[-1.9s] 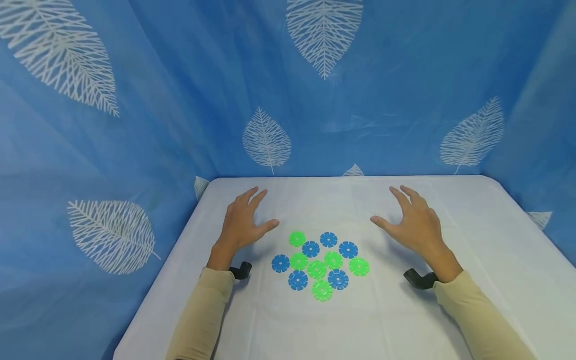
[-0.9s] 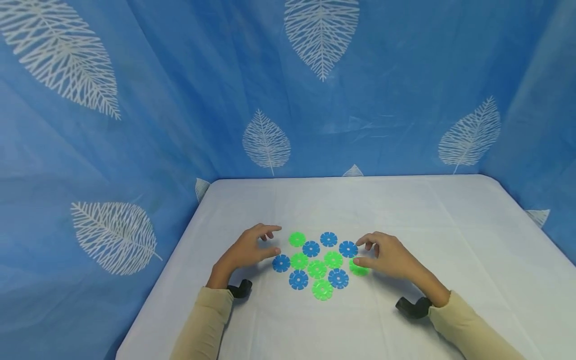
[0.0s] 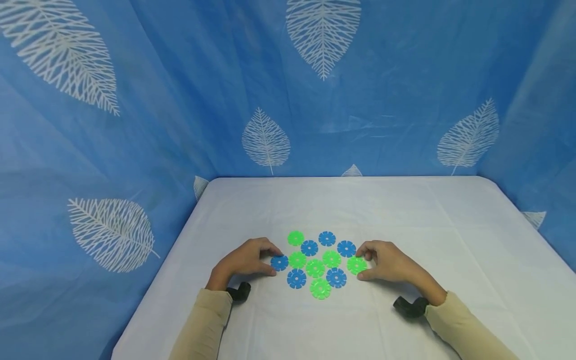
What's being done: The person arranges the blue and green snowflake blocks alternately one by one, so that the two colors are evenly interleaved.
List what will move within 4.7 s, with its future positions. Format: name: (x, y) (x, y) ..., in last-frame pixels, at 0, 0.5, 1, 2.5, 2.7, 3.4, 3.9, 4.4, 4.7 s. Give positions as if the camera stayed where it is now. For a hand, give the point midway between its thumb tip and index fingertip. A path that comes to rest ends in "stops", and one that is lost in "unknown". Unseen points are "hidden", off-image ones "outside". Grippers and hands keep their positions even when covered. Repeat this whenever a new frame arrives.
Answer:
blue snowflake block: (279, 263) (279, 262) (279, 262) (274, 209) stops
left hand: (281, 266) (282, 266) (282, 265) (276, 211) stops

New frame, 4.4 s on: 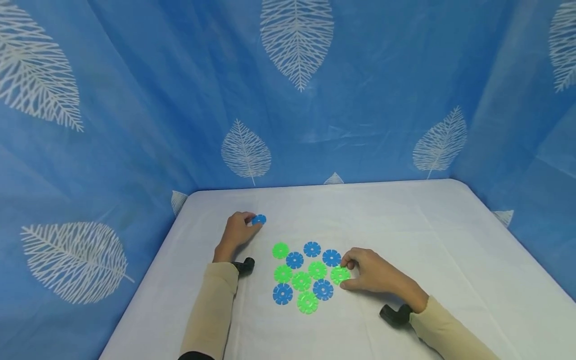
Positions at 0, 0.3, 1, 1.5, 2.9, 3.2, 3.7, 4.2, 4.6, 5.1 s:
green snowflake block: (340, 275) (339, 274) (339, 274) (337, 266) (272, 211) (272, 215) stops
right hand: (344, 279) (344, 279) (343, 278) (342, 268) (273, 212) (273, 216) (274, 219) (276, 220) (275, 219) (279, 200)

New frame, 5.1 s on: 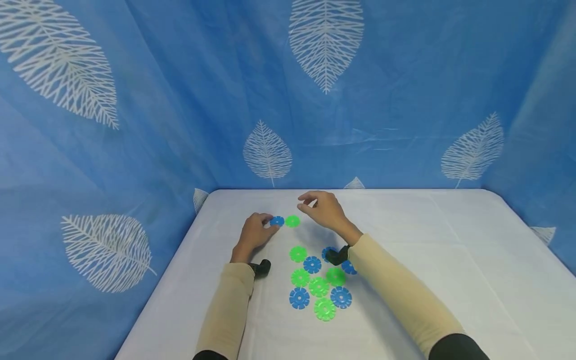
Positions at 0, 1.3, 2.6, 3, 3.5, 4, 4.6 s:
blue snowflake block: (349, 267) (349, 267) (351, 264) (352, 264) (352, 264) (353, 265) (354, 247)
right hand: (300, 203) (357, 238) (354, 265) (354, 266) (354, 267) (355, 268) (355, 251)

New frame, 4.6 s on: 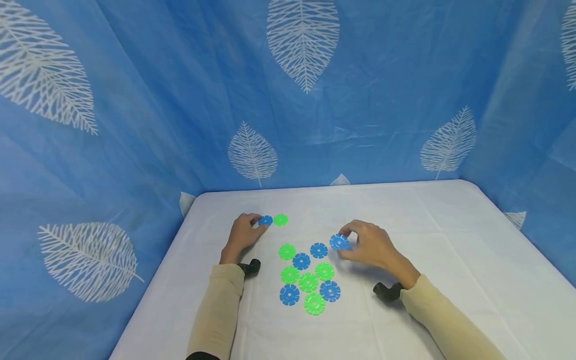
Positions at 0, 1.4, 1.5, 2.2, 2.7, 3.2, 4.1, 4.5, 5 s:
blue snowflake block: (339, 242) (298, 210) (297, 211) (297, 219) stops
right hand: (341, 245) (300, 211) (300, 212) (298, 219) (298, 219) (300, 217) (312, 209) (318, 224) (325, 255)

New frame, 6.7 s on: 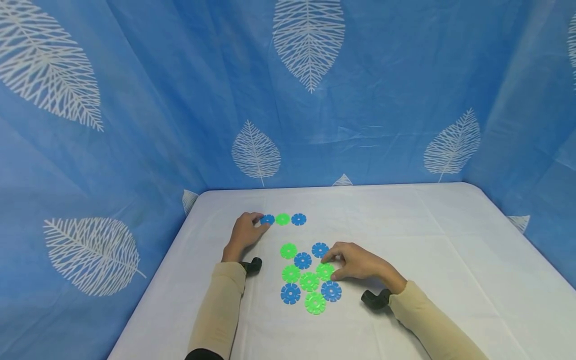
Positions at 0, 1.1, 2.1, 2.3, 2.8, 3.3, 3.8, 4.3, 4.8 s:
green snowflake block: (326, 271) (325, 271) (324, 219) (322, 209) (318, 207) (313, 215) stops
right hand: (329, 273) (330, 274) (331, 223) (328, 212) (322, 208) (316, 215) (320, 220) stops

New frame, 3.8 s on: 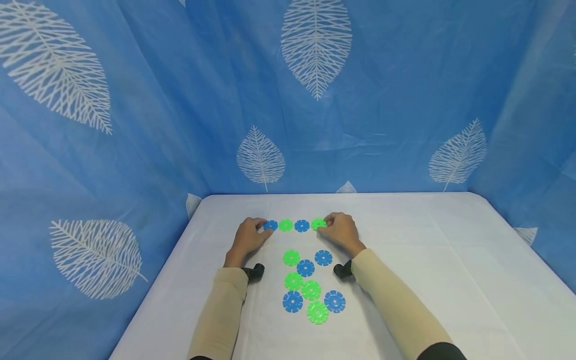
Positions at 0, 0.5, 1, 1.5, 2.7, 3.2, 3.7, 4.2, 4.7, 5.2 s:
right hand: (323, 226) (324, 228) (326, 225) (330, 216) (326, 250) (326, 257) (326, 259) (326, 259) (326, 260) (327, 255)

